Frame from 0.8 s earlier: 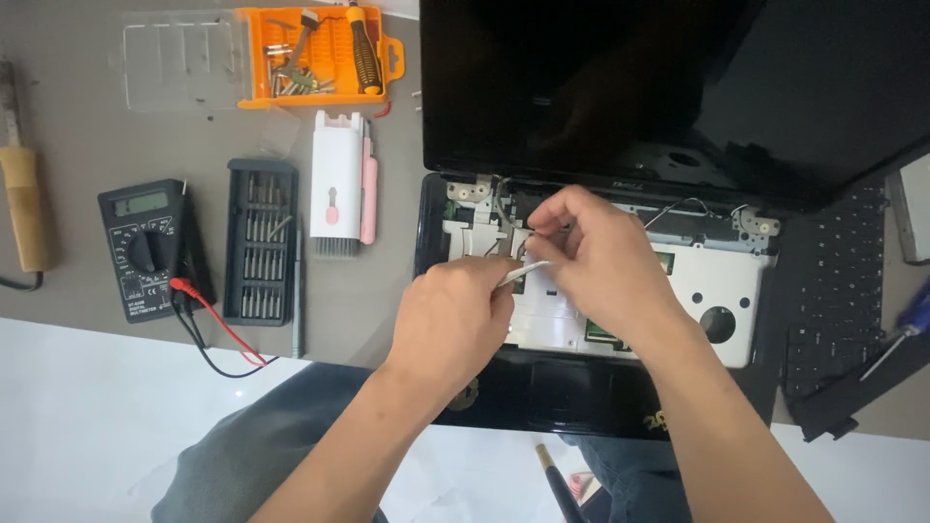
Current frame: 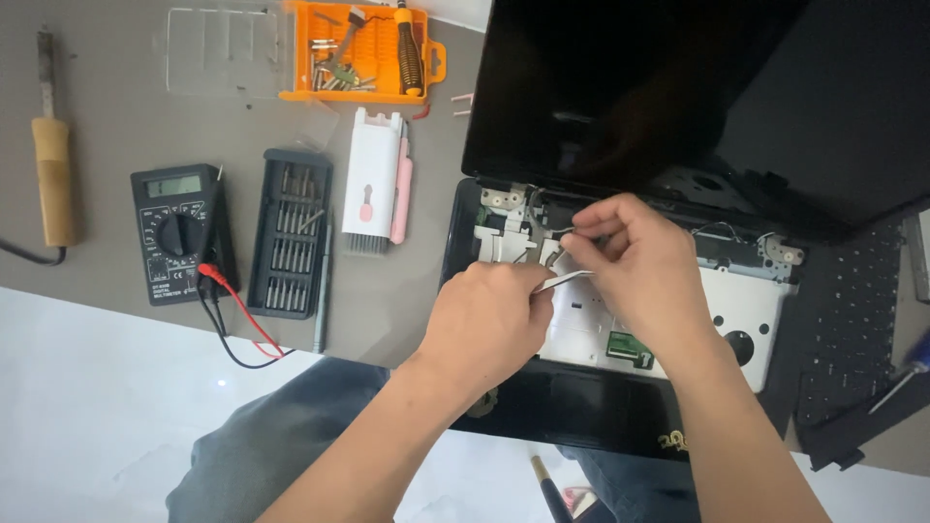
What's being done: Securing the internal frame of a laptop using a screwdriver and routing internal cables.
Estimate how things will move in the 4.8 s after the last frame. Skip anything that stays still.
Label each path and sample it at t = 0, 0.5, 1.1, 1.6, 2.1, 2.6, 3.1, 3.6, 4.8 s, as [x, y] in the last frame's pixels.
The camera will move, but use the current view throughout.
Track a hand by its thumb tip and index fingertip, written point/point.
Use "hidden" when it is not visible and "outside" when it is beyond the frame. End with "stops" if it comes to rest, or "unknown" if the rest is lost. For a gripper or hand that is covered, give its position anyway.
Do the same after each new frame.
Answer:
metal tweezers: [558, 280] [566, 276] [572, 280] [567, 291] [529, 220] [508, 204] stops
thin black laptop cable: [561, 231] [556, 234] [550, 237] [555, 230] [543, 234] [535, 232] stops
left hand: [534, 295]/[539, 303] [537, 289]/[548, 277] [534, 296]/[550, 271] [534, 301]/[544, 281] [516, 243]/[515, 229] [516, 233]/[502, 227] [512, 226]/[496, 225] [508, 223]/[495, 219] [507, 227]/[500, 226]
right hand: [571, 244]/[578, 227] [572, 245]/[575, 228] [565, 240]/[568, 234] [561, 229]/[565, 225] [555, 229]/[551, 228] [551, 230]/[560, 227] [539, 231]/[552, 229] [539, 233]/[545, 230] [544, 239]/[539, 226]

